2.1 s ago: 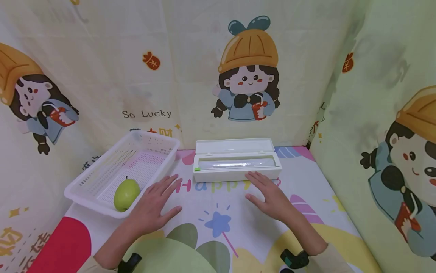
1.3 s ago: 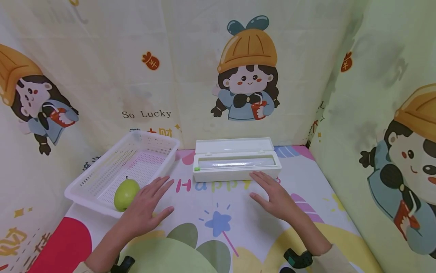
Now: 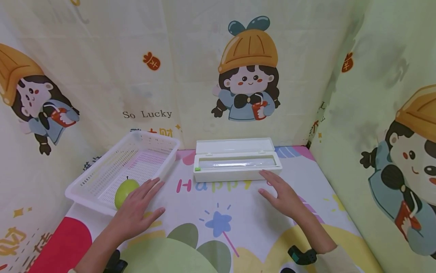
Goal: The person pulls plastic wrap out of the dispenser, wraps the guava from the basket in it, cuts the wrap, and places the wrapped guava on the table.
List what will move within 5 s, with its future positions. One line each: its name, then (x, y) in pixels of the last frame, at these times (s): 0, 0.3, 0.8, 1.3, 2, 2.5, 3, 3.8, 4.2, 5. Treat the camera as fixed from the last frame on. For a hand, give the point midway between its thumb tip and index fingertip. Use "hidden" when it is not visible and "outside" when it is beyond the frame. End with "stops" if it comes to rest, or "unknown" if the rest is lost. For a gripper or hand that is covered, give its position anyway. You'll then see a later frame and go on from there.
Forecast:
left hand: (161, 199) (161, 199) (159, 199) (156, 199) (151, 198) (149, 197) (148, 195) (143, 193) (140, 191) (134, 190)
right hand: (260, 183) (262, 183) (265, 181) (268, 181) (272, 178) (273, 175) (277, 173) (279, 169) stops

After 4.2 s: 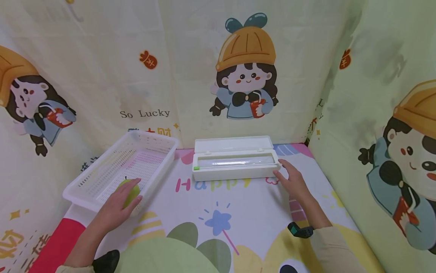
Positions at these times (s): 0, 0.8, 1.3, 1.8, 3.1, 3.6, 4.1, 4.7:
green guava: (127, 193) (127, 193) (127, 193) (126, 194) (127, 193) (127, 193) (124, 190) (116, 185)
left hand: (138, 191) (133, 190) (131, 192) (129, 192) (128, 192) (129, 194) (125, 190) (114, 183)

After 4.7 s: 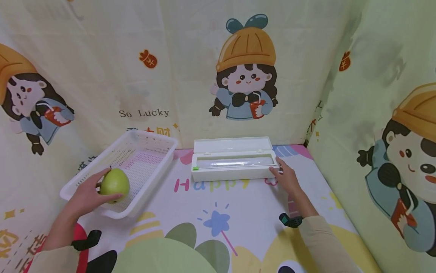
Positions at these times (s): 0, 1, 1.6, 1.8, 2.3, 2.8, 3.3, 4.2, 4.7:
green guava: (115, 185) (128, 179) (138, 178) (146, 176) (159, 176) (172, 178) (184, 183) (204, 196) (214, 200)
left hand: (112, 183) (123, 177) (136, 177) (144, 175) (158, 175) (170, 178) (184, 183) (205, 196) (214, 201)

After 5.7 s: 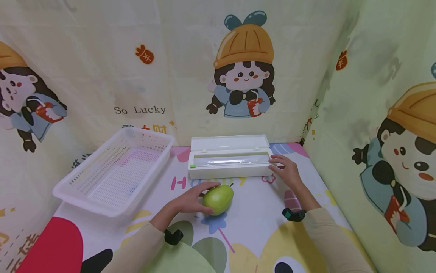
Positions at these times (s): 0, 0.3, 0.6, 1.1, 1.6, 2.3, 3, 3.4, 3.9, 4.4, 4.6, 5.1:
green guava: (218, 199) (215, 197) (214, 195) (221, 196) (233, 198) stops
left hand: (217, 199) (211, 197) (210, 194) (218, 198) (230, 199) (232, 197) (229, 190) (223, 182) (214, 174) (208, 168) (206, 166) (204, 163)
right hand: (270, 164) (270, 164) (270, 163) (270, 164) (270, 164) (269, 163) (266, 161) (264, 161) (262, 161) (261, 159) stops

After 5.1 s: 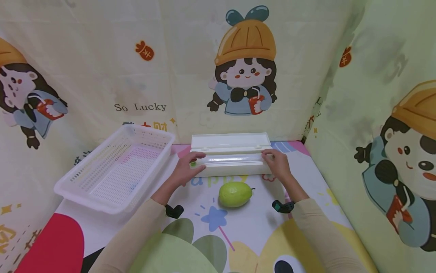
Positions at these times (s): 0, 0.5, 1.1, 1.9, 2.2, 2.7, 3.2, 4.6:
left hand: (204, 161) (202, 159) (200, 161) (199, 156) (199, 155) (200, 157) (199, 155) (195, 152)

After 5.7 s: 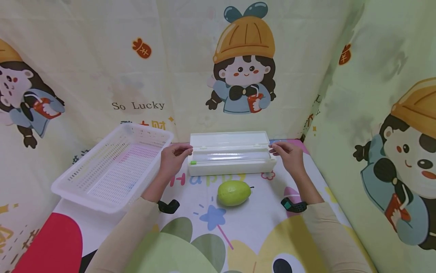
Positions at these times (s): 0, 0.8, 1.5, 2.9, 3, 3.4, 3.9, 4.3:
left hand: (190, 147) (190, 145) (189, 142) (187, 141) (187, 141) (186, 141) (185, 140) (183, 141)
right hand: (273, 145) (276, 142) (280, 138) (287, 136) (288, 136) (291, 136) (296, 136) (299, 137)

